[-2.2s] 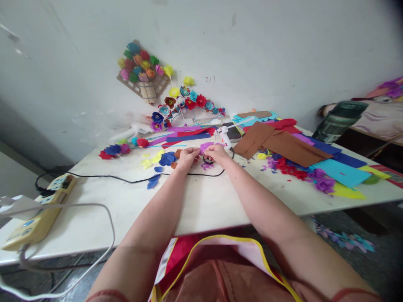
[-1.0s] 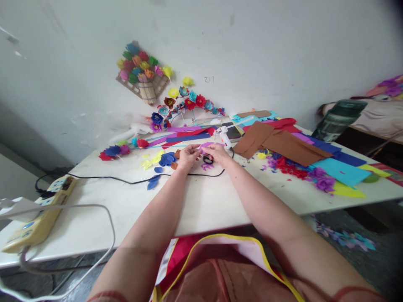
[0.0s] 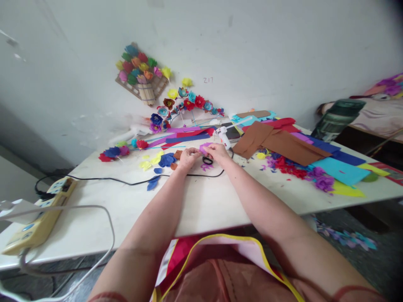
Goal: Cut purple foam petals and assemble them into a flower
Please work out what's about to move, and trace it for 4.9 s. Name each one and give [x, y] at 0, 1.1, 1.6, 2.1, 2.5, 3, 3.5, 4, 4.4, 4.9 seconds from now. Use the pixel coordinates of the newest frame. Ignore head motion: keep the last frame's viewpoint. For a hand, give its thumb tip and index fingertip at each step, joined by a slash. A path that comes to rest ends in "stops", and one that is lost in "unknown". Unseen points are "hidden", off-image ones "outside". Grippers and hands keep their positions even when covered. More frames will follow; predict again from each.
purple petal cutout: [203, 150] [195, 147] [185, 155] [185, 154] [185, 154] [185, 154] [185, 154] [185, 154] hidden hidden
right hand: [202, 146]/[206, 153] [206, 143]/[205, 149] [216, 143]/[214, 144] [212, 152]/[210, 151] [212, 157]/[207, 154] [216, 150]/[212, 149] [212, 152]/[207, 152] [213, 147]/[210, 149] [207, 147]/[207, 147] [203, 143]/[205, 149]

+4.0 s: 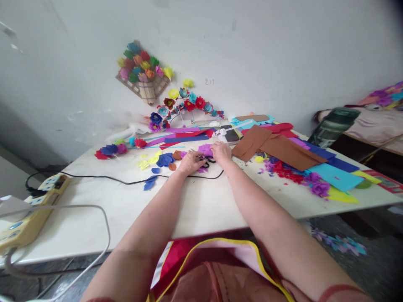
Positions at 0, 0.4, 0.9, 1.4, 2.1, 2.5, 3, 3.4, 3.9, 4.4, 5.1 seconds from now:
left hand: [205, 161]/[204, 155] [201, 152]/[201, 150] [199, 154]/[197, 157] [199, 154]/[197, 157] [201, 155]/[198, 157] [202, 154]/[197, 155] [201, 154]/[197, 154] [200, 154]/[197, 153] stops
right hand: [212, 148]/[209, 150] [206, 149]/[206, 148] [202, 144]/[204, 151] [200, 152]/[205, 154] [199, 155]/[204, 155] [201, 155]/[203, 154] [202, 154]/[203, 152] [203, 153]/[202, 150] [205, 153]/[203, 150] [205, 153]/[203, 151] [200, 152]/[203, 150]

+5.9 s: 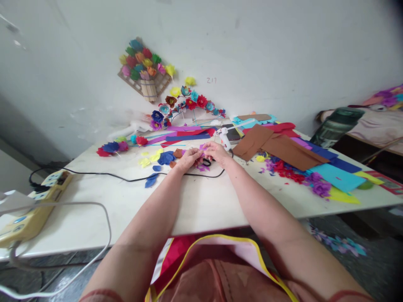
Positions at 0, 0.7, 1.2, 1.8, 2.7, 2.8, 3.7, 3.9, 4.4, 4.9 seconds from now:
small purple foam piece: [203, 150] [203, 150] [203, 151] [203, 151] [200, 146] [200, 146] [200, 150] [197, 149] [192, 148] [191, 147]
left hand: [205, 150]/[201, 157] [205, 149]/[199, 158] [205, 152]/[200, 157] [206, 154]/[203, 157] [202, 149]/[200, 151] [202, 149]/[200, 151] [201, 152]/[197, 154] [200, 150]/[195, 153] [197, 146]/[194, 151] [195, 145]/[192, 148]
right hand: [204, 153]/[203, 148] [204, 144]/[203, 149] [201, 148]/[207, 153] [204, 148]/[207, 153] [200, 151]/[203, 155] [201, 151]/[204, 154] [203, 154]/[205, 156] [205, 150]/[207, 154] [206, 162]/[206, 155] [208, 159]/[206, 153]

